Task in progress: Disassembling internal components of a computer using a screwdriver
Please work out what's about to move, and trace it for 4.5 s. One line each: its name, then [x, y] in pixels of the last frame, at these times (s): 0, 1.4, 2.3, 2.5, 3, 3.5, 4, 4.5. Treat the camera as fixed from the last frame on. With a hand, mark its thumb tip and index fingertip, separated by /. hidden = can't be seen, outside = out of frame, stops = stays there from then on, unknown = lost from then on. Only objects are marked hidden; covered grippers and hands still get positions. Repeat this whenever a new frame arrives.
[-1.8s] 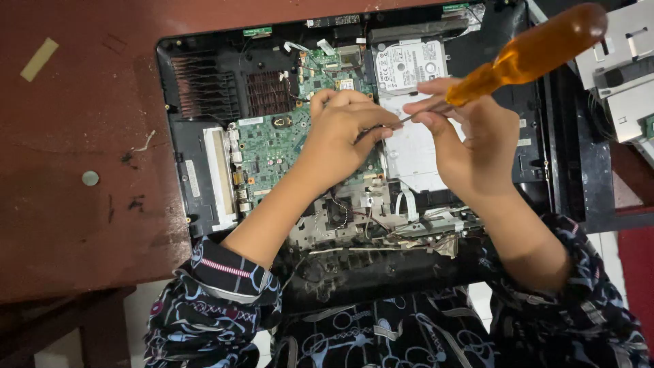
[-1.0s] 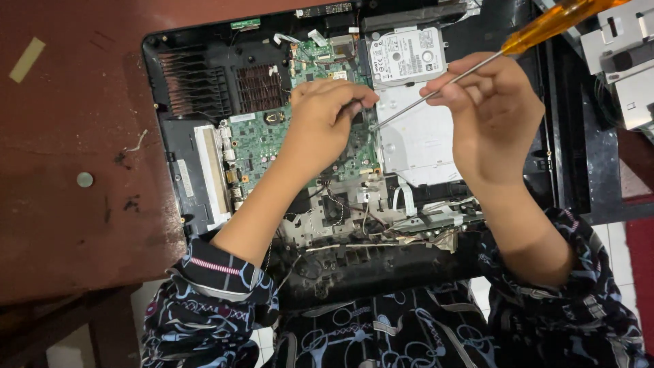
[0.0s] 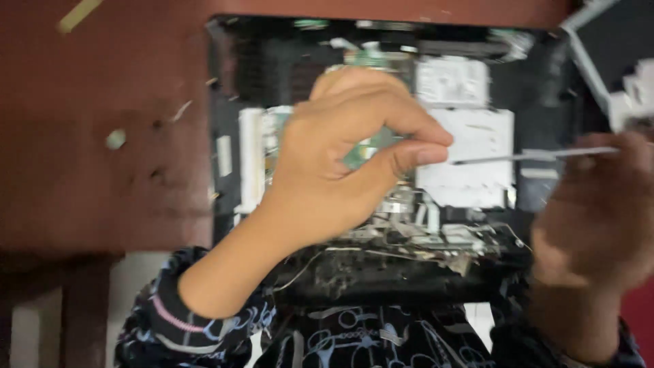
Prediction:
orange-handled screwdriver: [608, 151] [443, 126] [546, 70] [572, 57] [560, 66] [557, 42] [509, 63] [518, 33]
opened black computer chassis: [388, 179] [388, 179] [388, 179] [388, 179] [379, 174] [382, 174] [383, 142] [383, 142]
tiny screw: [449, 150] [83, 210] hidden hidden hidden hidden hidden hidden
left hand: [442, 150]/[440, 148] [80, 216]/[78, 209] [47, 216]/[51, 205] [183, 146]/[206, 134] [388, 31]/[397, 11] [386, 34]/[397, 26] [368, 82]/[376, 81] [359, 71]/[373, 81]
right hand: [640, 171]/[623, 143] [454, 123]/[452, 115] unknown

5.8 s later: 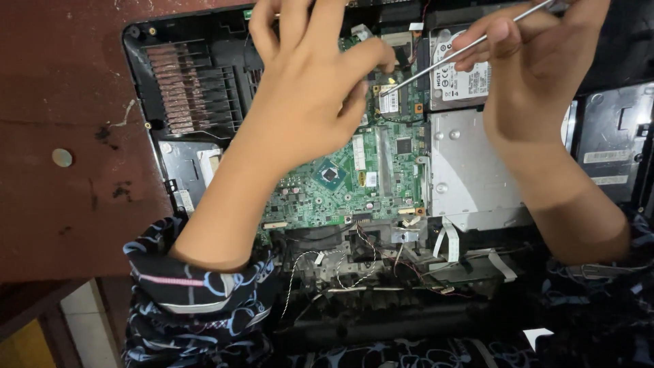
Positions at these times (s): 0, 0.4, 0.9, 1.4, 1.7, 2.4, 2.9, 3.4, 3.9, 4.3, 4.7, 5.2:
orange-handled screwdriver: [531, 11] [523, 12] [517, 11] [521, 8] [523, 9] [574, 90] [577, 87] [572, 83] [542, 37] [500, 22] [472, 19] [434, 45]
left hand: [346, 77]/[374, 76] [359, 115]/[375, 84] [383, 109]/[366, 119] [369, 107]/[363, 119] [378, 107]/[372, 121] [328, 72]/[344, 55] [333, 69]/[346, 56] [328, 75]/[346, 57] [523, 136]/[618, 7] outside [461, 81]/[479, 56] [442, 102]/[441, 91]
right hand: [501, 24]/outside [486, 30]/outside [472, 19]/[506, 8] [476, 18]/outside [486, 21]/outside [459, 88]/[504, 86] [540, 87]/[499, 100] [460, 89]/[498, 91] [456, 98]/[440, 88] [441, 102]/[430, 109] [396, 93]/[425, 111] [388, 105]/[399, 102]

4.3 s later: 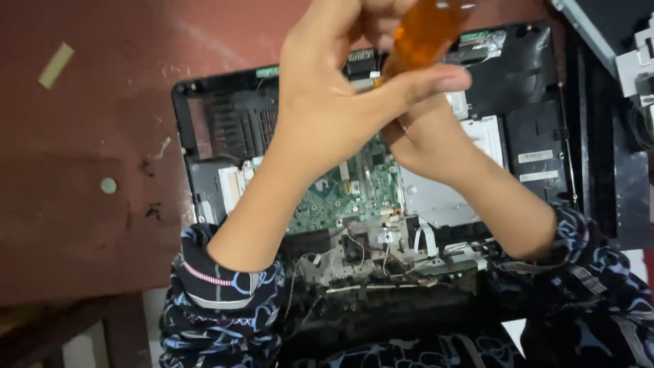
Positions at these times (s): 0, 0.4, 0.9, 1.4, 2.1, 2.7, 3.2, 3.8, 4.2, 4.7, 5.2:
orange-handled screwdriver: [404, 59] [396, 63] [377, 80] [390, 93] [384, 88] [381, 85] [385, 86] stops
left hand: [454, 86]/[420, 11] [386, 90]/[397, 78] [377, 102]/[379, 100] [379, 113]/[376, 111] [378, 111]/[371, 106] [382, 112]/[358, 102] [374, 111]/[365, 104] [381, 119]/[361, 107] stops
right hand: [394, 120]/[387, 125] [362, 116]/[384, 127] [358, 126]/[367, 124] [363, 120]/[362, 129] [358, 125]/[363, 131] [353, 136]/[362, 122] [360, 125]/[353, 132] [353, 126]/[363, 129] [361, 124]/[359, 132] [355, 126]/[358, 125] [351, 132]/[359, 131]

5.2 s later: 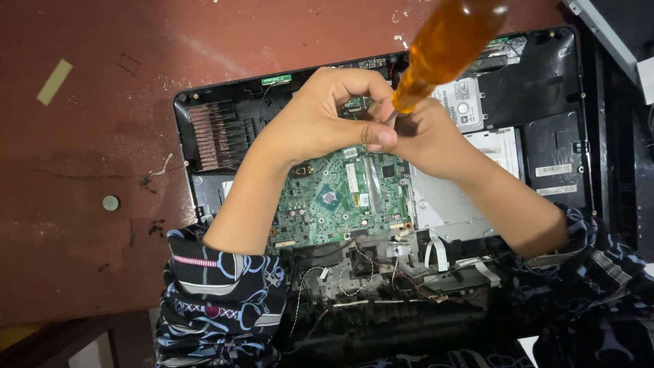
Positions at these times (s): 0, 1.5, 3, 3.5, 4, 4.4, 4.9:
orange-handled screwdriver: [406, 99] [401, 94] [404, 95] [413, 88] [436, 60] [423, 36] [465, 27]
left hand: [400, 139]/[379, 125] [400, 139]/[377, 127] [399, 139]/[376, 124] [398, 135]/[384, 122] [360, 129]/[363, 57] [368, 135]/[361, 60] [357, 134]/[360, 89]
right hand: [365, 142]/[373, 141] [365, 148]/[370, 136] [367, 137]/[364, 129] [375, 136]/[361, 145] [368, 133]/[363, 133] [374, 119]/[372, 130] [406, 86]/[405, 92]

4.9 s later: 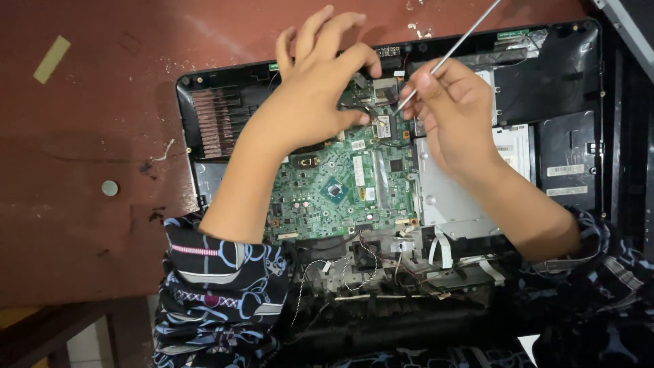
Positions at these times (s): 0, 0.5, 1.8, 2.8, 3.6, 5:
orange-handled screwdriver: [482, 17] [478, 40] [514, 34] [477, 55] [497, 35] hidden
tiny screw: [395, 112] hidden [377, 104] [72, 273] [93, 283] hidden
left hand: [362, 126]/[368, 80] [349, 118]/[352, 83] [373, 115]/[376, 106] [73, 274]/[66, 272] [91, 287]/[90, 283] [34, 320]/[10, 313]
right hand: [416, 79]/[414, 84] [367, 123]/[369, 124] [416, 78]/[413, 83] [424, 82]/[418, 80] [488, 32]/[488, 28] [567, 66]/[553, 74]

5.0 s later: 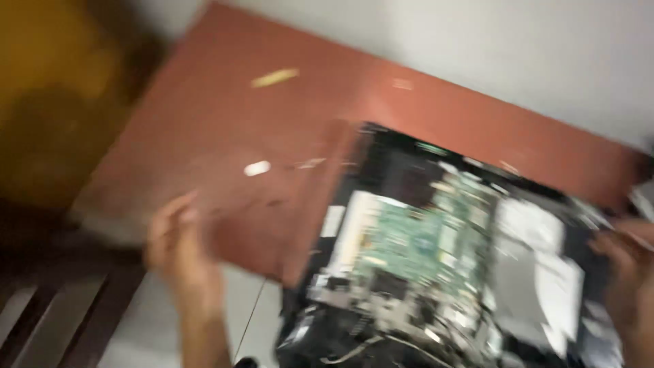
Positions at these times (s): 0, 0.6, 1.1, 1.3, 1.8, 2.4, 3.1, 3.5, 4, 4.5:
orange-handled screwdriver: hidden outside outside outside [650, 226] outside outside [645, 250] outside [651, 238]
left hand: [196, 213]/[188, 198] [549, 210]/[568, 179] [554, 202]/[561, 191] [555, 201]/[561, 188] outside outside outside [646, 231]/outside outside outside
right hand: [617, 237]/[605, 239] [628, 220]/[601, 229] [621, 223]/[601, 234] [622, 220]/[599, 232] [599, 222]/[598, 232] [614, 233]/[604, 232] [602, 233]/[595, 224] [578, 242]/[574, 244] [609, 250]/[609, 238] [589, 251]/[581, 250]

